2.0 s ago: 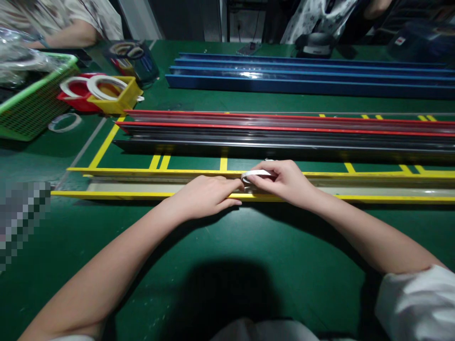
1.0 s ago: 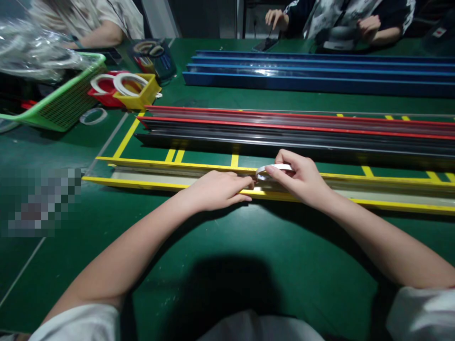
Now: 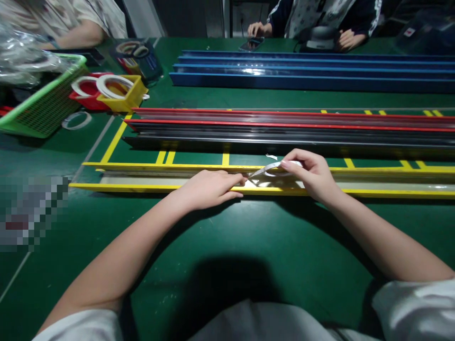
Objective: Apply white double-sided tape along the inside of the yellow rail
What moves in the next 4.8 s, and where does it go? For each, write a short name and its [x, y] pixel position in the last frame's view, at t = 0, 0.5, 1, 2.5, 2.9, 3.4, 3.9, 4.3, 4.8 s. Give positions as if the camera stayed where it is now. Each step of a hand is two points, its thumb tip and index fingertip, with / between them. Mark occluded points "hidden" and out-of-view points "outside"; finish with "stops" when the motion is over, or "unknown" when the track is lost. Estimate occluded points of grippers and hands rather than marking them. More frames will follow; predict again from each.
white double-sided tape roll: [283, 168] [295, 168] [295, 169] [292, 171] [292, 172] [291, 172] [293, 170] [294, 169] [308, 171]
right hand: [282, 165]/[283, 169] [283, 164]/[285, 170] [283, 167]/[286, 172] [279, 171]/[283, 175] [278, 172]/[282, 175] [278, 173]/[282, 176] [280, 169]/[283, 174] [283, 168]/[285, 173] [294, 176]/[296, 175]

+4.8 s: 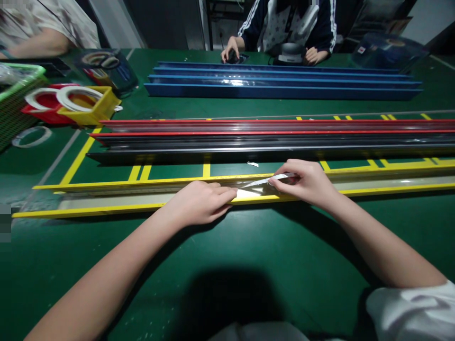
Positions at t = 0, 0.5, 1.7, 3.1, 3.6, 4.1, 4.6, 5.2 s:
left hand: [230, 206]/[237, 195] [244, 207]/[239, 198] [244, 204]/[244, 195] [256, 204]/[248, 197] [258, 204]/[251, 196] [259, 204]/[255, 194] [259, 205]/[258, 191] [253, 206]/[242, 197]
right hand: [273, 183]/[276, 182] [277, 188]/[277, 182] stops

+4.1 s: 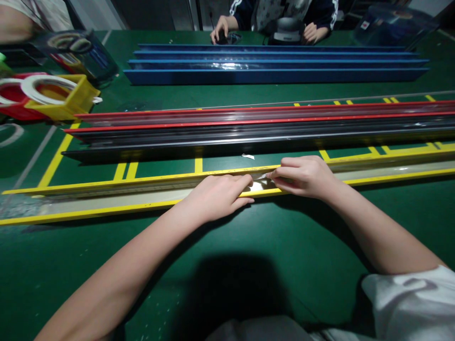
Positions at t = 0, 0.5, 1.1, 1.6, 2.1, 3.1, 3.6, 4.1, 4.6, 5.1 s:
white double-sided tape roll: [289, 176] [287, 176] [286, 177] [287, 177] [286, 177] [287, 177] [261, 190] [229, 193] stops
long yellow rail: [252, 184] [252, 184] [252, 184] [252, 184] [252, 184] [250, 184] [218, 197] [202, 198] stops
smartphone: outside outside outside outside outside [17, 161] stops
left hand: [255, 200]/[250, 188] [255, 200]/[254, 186] [249, 201]/[237, 192] outside outside [137, 216]/[122, 177] [64, 243]/[46, 200] [44, 244]/[31, 202] [200, 215]/[192, 203] [196, 215]/[190, 202]
right hand: [276, 180]/[272, 178] [277, 181]/[272, 178] [276, 179]/[269, 174] [277, 180]/[271, 173] [275, 181]/[271, 176] [276, 181]/[269, 176] [251, 194]/[239, 190] [221, 196]/[210, 194] [220, 197]/[208, 193] [220, 197]/[216, 195]

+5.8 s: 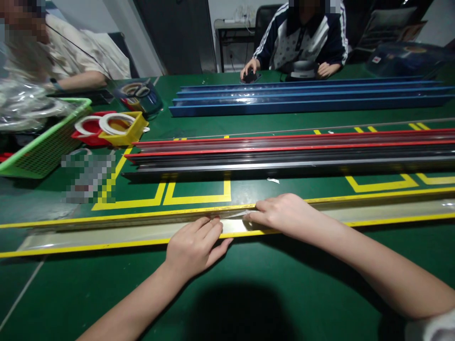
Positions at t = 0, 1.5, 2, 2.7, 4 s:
white double-sided tape roll: [265, 214] [276, 212] [278, 212] stops
long yellow rail: [236, 224] [242, 219] [251, 220] stops
left hand: [226, 237]/[221, 226] [238, 239]/[227, 232] [247, 236]/[232, 232] [251, 240]/[234, 232] [248, 240]/[239, 225]
right hand: [261, 218]/[251, 216] [270, 217]/[257, 212] [270, 218]/[257, 213] [268, 218]/[256, 213] [270, 218]/[268, 209]

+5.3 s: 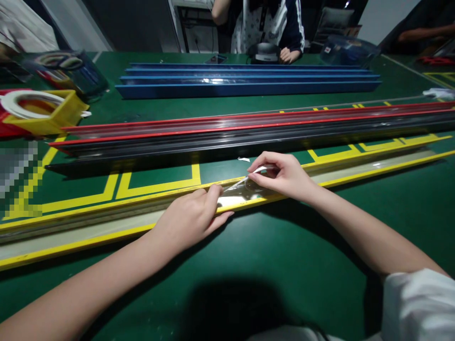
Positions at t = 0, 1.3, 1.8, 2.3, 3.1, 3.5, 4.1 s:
left hand: [227, 212]/[218, 197] [227, 212]/[218, 186] [227, 211]/[221, 190] [230, 213]/[223, 191] [245, 208]/[230, 194] [240, 208]/[225, 197] [241, 208]/[228, 194]
right hand: [251, 178]/[251, 174] [251, 183]/[252, 181] stops

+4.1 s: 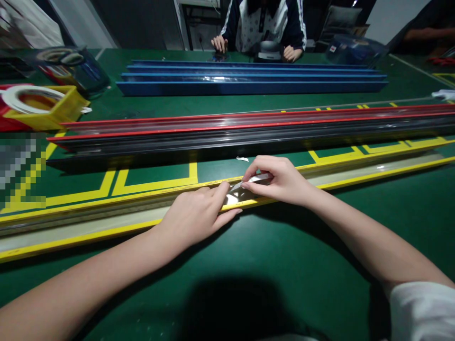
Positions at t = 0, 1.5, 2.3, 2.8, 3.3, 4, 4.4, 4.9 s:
white double-sided tape roll: [259, 178] [259, 178] [253, 176] [257, 175] [263, 173] [269, 169] stops
left hand: [237, 209]/[225, 194] [237, 209]/[231, 193] [237, 213]/[231, 195] [236, 214]/[231, 194] [237, 214]/[231, 195] [236, 212]/[232, 194] [235, 214]/[233, 191] [234, 216]/[234, 195]
right hand: [248, 185]/[248, 183] [248, 186]/[247, 183] [249, 182]/[241, 163] [248, 179]/[249, 173] [251, 176]/[267, 178] [252, 167]/[279, 175] stops

